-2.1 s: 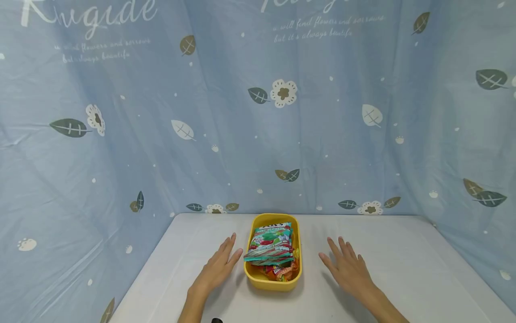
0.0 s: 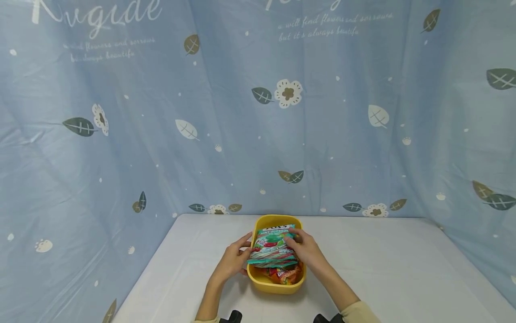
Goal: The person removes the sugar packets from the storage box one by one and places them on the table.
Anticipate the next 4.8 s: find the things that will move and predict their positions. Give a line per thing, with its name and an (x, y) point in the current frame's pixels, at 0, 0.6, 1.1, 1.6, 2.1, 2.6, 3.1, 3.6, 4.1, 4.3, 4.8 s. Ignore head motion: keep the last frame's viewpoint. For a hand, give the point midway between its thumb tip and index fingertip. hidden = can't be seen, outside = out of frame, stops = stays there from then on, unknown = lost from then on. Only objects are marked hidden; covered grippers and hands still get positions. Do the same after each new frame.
teal Fox's candy packet: (274, 246) (274, 245) (273, 245) (275, 245) (279, 243) (300, 241) (312, 239) (320, 239) (327, 239) (330, 240) (326, 245)
right hand: (286, 236) (285, 238) (285, 239) (287, 236) (294, 231) (312, 230) (326, 230) (337, 230) (343, 230) (346, 232) (338, 238)

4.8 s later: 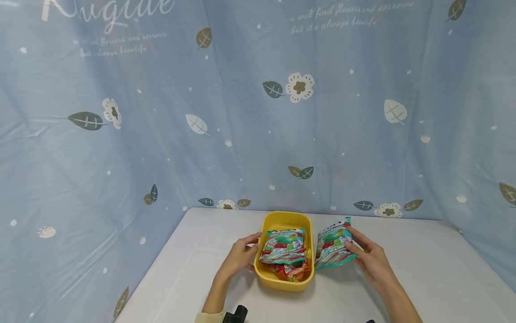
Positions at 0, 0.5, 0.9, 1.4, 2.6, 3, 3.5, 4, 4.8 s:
right hand: (348, 237) (350, 241) (349, 247) (347, 251) (344, 251) (329, 242) (310, 234) (291, 233) (285, 240)

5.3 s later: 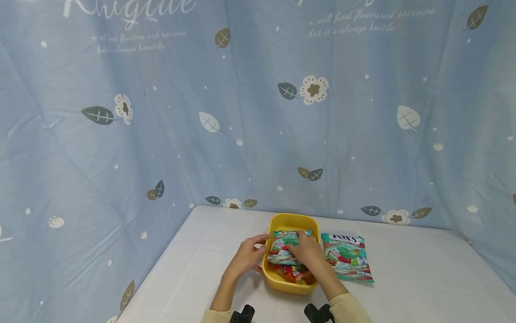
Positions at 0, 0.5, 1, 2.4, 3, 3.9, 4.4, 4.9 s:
teal Fox's candy packet: (289, 248) (288, 245) (287, 245) (288, 245) (288, 247) (302, 245) (318, 244) (338, 242)
right hand: (293, 241) (293, 234) (294, 230) (292, 232) (294, 233) (312, 231) (329, 230) (352, 230)

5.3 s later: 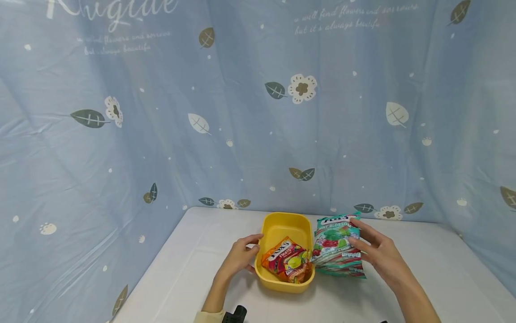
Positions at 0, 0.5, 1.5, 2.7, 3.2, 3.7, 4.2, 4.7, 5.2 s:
teal Fox's candy packet: (336, 240) (348, 241) (373, 241) (376, 251) (378, 255) (381, 260) (383, 262) stops
right hand: (351, 228) (363, 230) (393, 232) (394, 242) (395, 243) (395, 248) (393, 252) (391, 256) (390, 257)

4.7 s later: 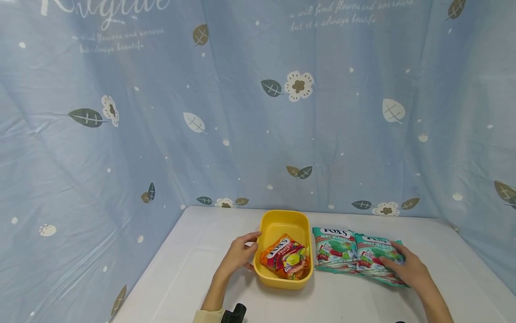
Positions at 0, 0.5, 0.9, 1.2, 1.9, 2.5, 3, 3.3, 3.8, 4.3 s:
right hand: (388, 252) (388, 253) (388, 253) (387, 252) (372, 246) (355, 244) (343, 241) (329, 238) (304, 236) (283, 241)

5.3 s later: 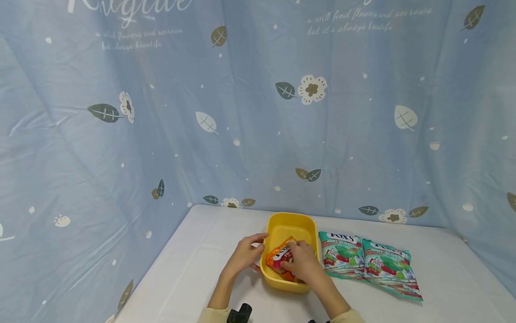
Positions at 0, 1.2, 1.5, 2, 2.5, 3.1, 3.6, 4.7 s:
right hand: (282, 258) (284, 256) (284, 255) (286, 247) (285, 249) (286, 251) (289, 244) (292, 240)

